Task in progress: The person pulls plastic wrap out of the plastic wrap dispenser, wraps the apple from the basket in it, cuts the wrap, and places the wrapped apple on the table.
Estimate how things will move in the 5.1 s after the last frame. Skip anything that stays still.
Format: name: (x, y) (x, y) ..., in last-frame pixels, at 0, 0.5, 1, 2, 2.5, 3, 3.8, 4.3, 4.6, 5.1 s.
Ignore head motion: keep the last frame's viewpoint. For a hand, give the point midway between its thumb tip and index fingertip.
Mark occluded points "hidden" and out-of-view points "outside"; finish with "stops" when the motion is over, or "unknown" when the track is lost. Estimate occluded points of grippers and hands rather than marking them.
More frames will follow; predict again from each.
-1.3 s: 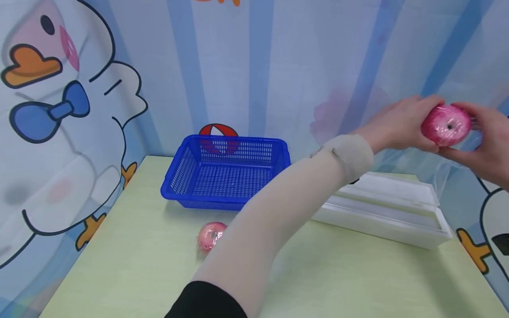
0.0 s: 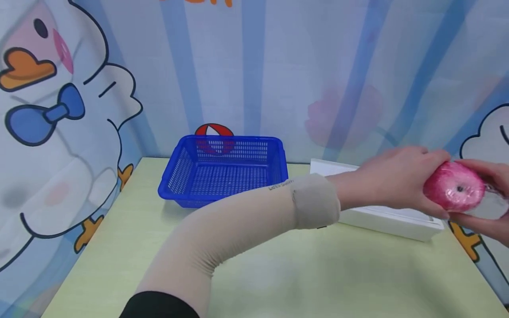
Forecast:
bright pink apple: (455, 186) (435, 243) (409, 276) (381, 277) (377, 277) (373, 280) (372, 281) (371, 281) (377, 281) (377, 281)
clear plastic wrap sheet: (451, 190) (432, 239) (409, 270) (377, 262) (374, 262) (371, 265) (361, 268) (365, 266) (375, 272) (376, 274)
left hand: (435, 193) (414, 245) (392, 274) (368, 275) (361, 274) (349, 273) (312, 264) (347, 254) (370, 275) (370, 275)
right hand: (442, 186) (417, 239) (394, 269) (369, 271) (365, 271) (364, 273) (359, 272) (361, 271) stops

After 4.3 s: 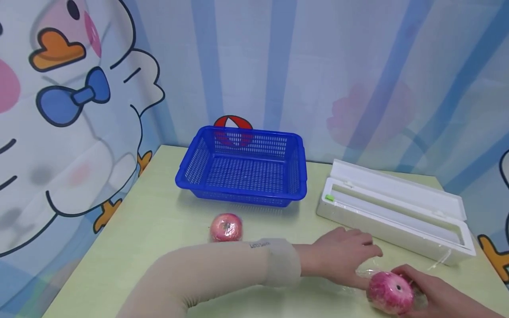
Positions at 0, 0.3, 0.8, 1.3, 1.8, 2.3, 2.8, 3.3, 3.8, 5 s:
bright pink apple: (390, 292) (396, 294) (397, 294) (394, 282) (390, 274) (392, 274) (393, 271) (394, 266) (393, 258) (399, 250)
clear plastic wrap sheet: (384, 276) (395, 284) (395, 286) (392, 269) (389, 261) (392, 261) (393, 258) (393, 255) (394, 249) (396, 250)
left hand: (365, 262) (389, 287) (389, 286) (384, 272) (381, 260) (381, 256) (382, 259) (380, 260) (381, 252) (387, 242)
right hand: (378, 281) (378, 277) (380, 278) (389, 272) (386, 274) (384, 270) (385, 267) (384, 260) (384, 254) (390, 246)

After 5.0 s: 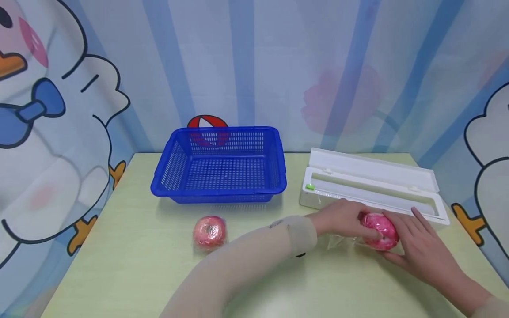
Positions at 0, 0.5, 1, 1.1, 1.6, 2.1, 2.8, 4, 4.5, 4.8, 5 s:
bright pink apple: (380, 231) (382, 229) (397, 222) (399, 217) (409, 191) (416, 175) (423, 164) (380, 239) (376, 240) stops
clear plastic wrap sheet: (377, 231) (379, 228) (394, 219) (397, 215) (410, 189) (417, 173) (423, 162) (379, 233) (377, 233) stops
left hand: (369, 224) (364, 223) (374, 214) (375, 209) (384, 185) (391, 168) (396, 157) (361, 227) (361, 231) (362, 236) (358, 233)
right hand: (371, 228) (369, 227) (372, 220) (373, 216) (386, 192) (392, 177) (401, 167) (357, 233) (362, 235) (364, 235) (368, 236)

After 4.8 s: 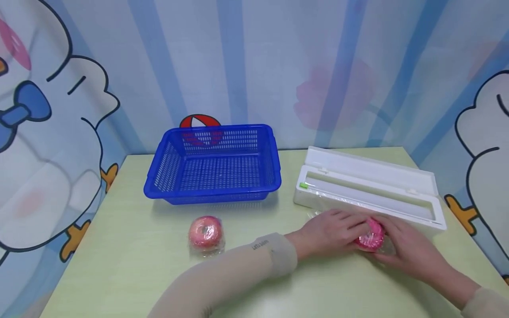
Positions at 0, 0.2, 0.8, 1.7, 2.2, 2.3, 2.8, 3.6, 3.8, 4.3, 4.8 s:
bright pink apple: (370, 234) (368, 234) (367, 236) (362, 240) stops
clear plastic wrap sheet: (370, 229) (368, 229) (368, 231) (358, 232) (355, 236) (362, 243) stops
left hand: (358, 231) (353, 229) (347, 225) (328, 207) (311, 197) (308, 194) (299, 185) (302, 181) stops
right hand: (360, 230) (364, 231) (371, 235) (353, 232) (353, 224) (353, 219) (330, 193) (298, 184) (298, 184) (305, 185) (313, 187)

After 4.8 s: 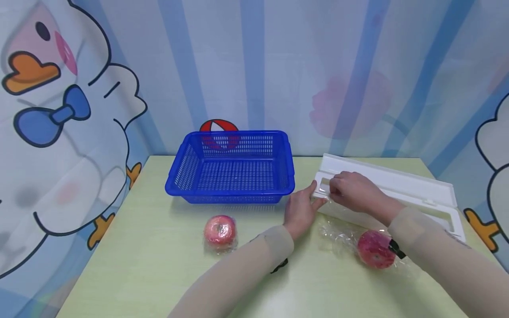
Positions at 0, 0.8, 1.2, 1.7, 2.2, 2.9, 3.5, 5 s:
left hand: (315, 186) (316, 186) (322, 188) (319, 193) (319, 193) (319, 193) (320, 193) (320, 208)
right hand: (326, 193) (351, 202) (350, 202) (358, 204) (379, 211) (420, 223) (445, 230) (408, 241)

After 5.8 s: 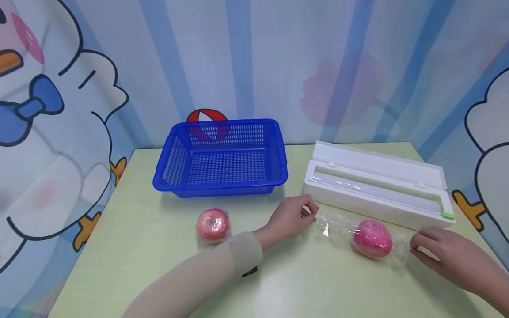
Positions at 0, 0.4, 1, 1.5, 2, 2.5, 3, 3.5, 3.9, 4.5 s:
bright pink apple: (372, 239) (372, 239) (373, 236) (369, 233) (354, 225) (329, 221) (303, 213) (293, 211) (289, 212) (287, 206)
clear plastic wrap sheet: (367, 236) (366, 235) (372, 236) (371, 234) (355, 226) (333, 223) (308, 212) (297, 211) (294, 212) (290, 206)
left hand: (309, 212) (306, 215) (363, 227) (356, 224) (338, 217) (323, 213) (301, 210) (292, 210) (288, 210) (286, 203)
right hand: (398, 249) (393, 250) (368, 229) (357, 223) (346, 214) (323, 209) (306, 200) (303, 205) (306, 203) (295, 201)

